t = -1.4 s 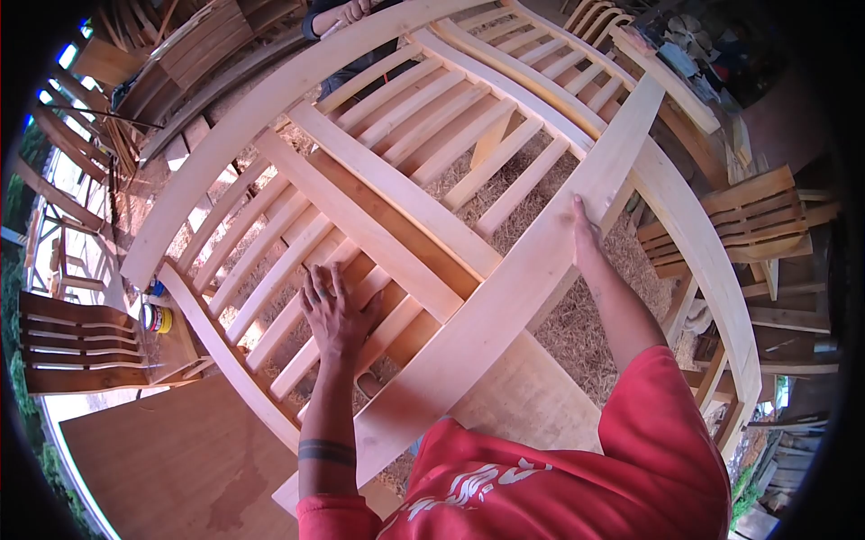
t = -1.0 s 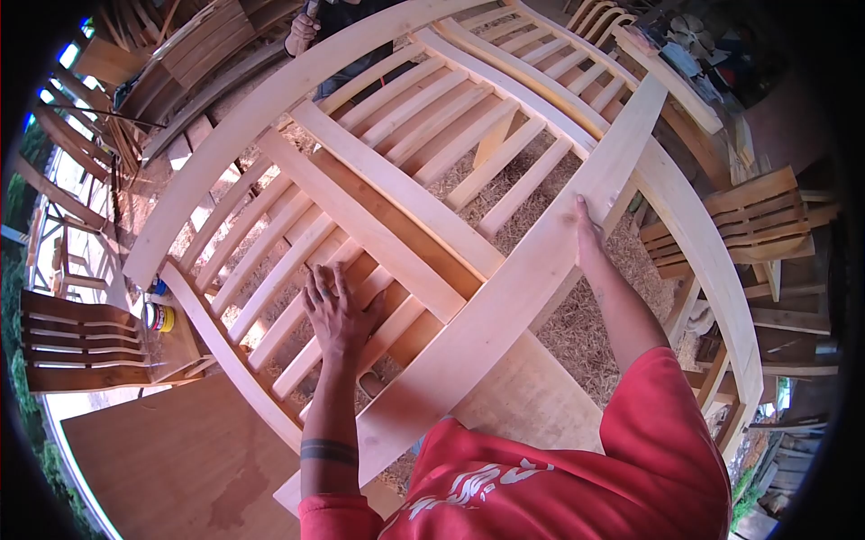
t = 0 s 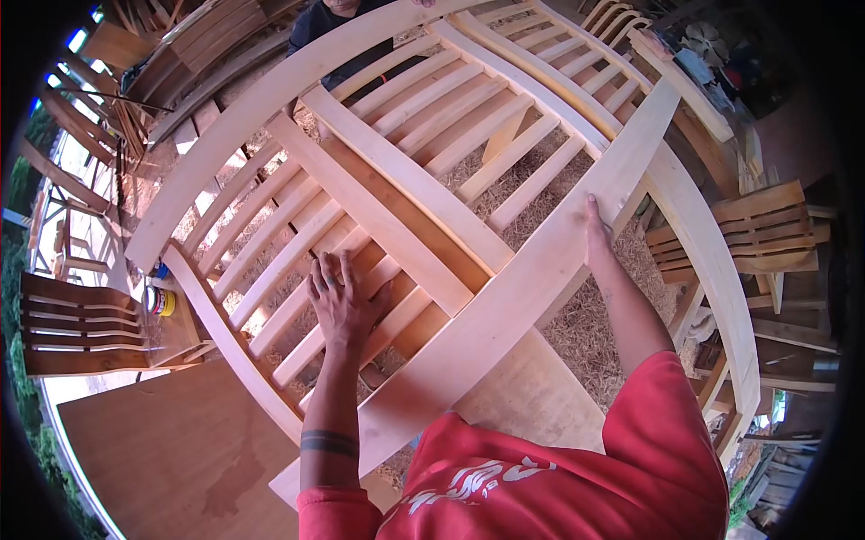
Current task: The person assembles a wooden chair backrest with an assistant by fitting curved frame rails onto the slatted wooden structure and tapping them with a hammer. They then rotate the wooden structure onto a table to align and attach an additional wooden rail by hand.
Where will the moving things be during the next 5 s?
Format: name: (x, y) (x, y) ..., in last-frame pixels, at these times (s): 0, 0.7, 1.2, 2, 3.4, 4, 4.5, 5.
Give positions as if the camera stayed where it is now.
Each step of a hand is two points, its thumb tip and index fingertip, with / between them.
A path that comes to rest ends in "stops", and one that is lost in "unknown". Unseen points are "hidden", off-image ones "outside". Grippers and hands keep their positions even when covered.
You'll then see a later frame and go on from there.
slatted wooden backrest with curved rails: (439, 140) (444, 156) (467, 157) (473, 133) (462, 1) (645, 39) (731, 209) (599, 244)
left hand: (382, 285)/(343, 252) (378, 289)/(347, 251) (373, 291)/(352, 250) (312, 300)/(269, 275) (70, 365)/(73, 341) unknown
right hand: (590, 193)/(582, 210) (591, 198)/(585, 209) (594, 206)/(596, 221) (595, 205)/(592, 210) (565, 460)/(584, 442) (536, 483)/(549, 470) outside outside/(474, 518)

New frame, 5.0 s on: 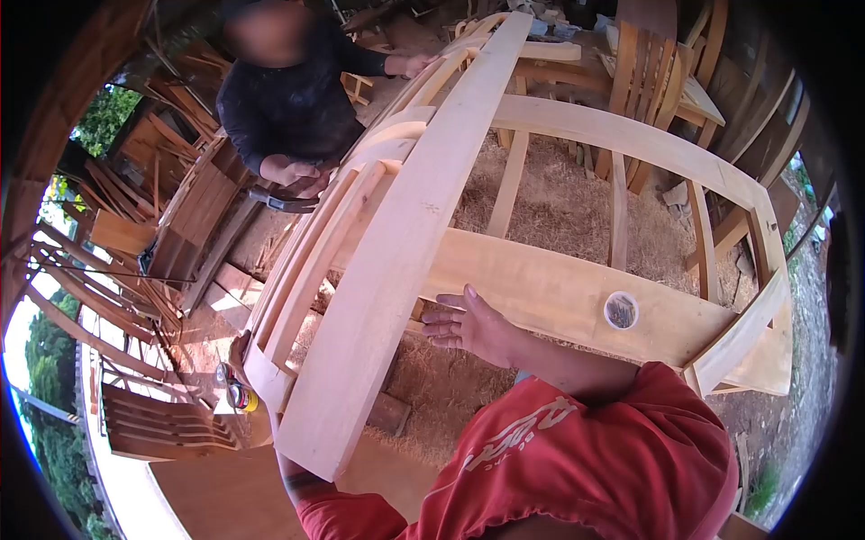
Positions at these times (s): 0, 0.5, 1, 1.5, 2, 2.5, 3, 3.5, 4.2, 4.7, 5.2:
slatted wooden backrest with curved rails: (392, 148) (428, 167) (440, 181) (433, 183) (436, 185) (440, 183) (443, 180) (440, 177) (443, 172) stops
left hand: (258, 344)/(244, 337) (357, 381)/(348, 363) (377, 384)/(362, 366) (375, 377)/(372, 379) (376, 377)/(371, 388) (378, 376)/(369, 386) (381, 374)/(368, 386) (383, 379)/(374, 389) stops
right hand: (464, 288)/(432, 302) (470, 344)/(465, 350) (482, 358)/(478, 364) (494, 336)/(497, 335) (490, 341)/(500, 340) (488, 346)/(507, 337) (486, 348)/(505, 333) (491, 346)/(511, 334) stops

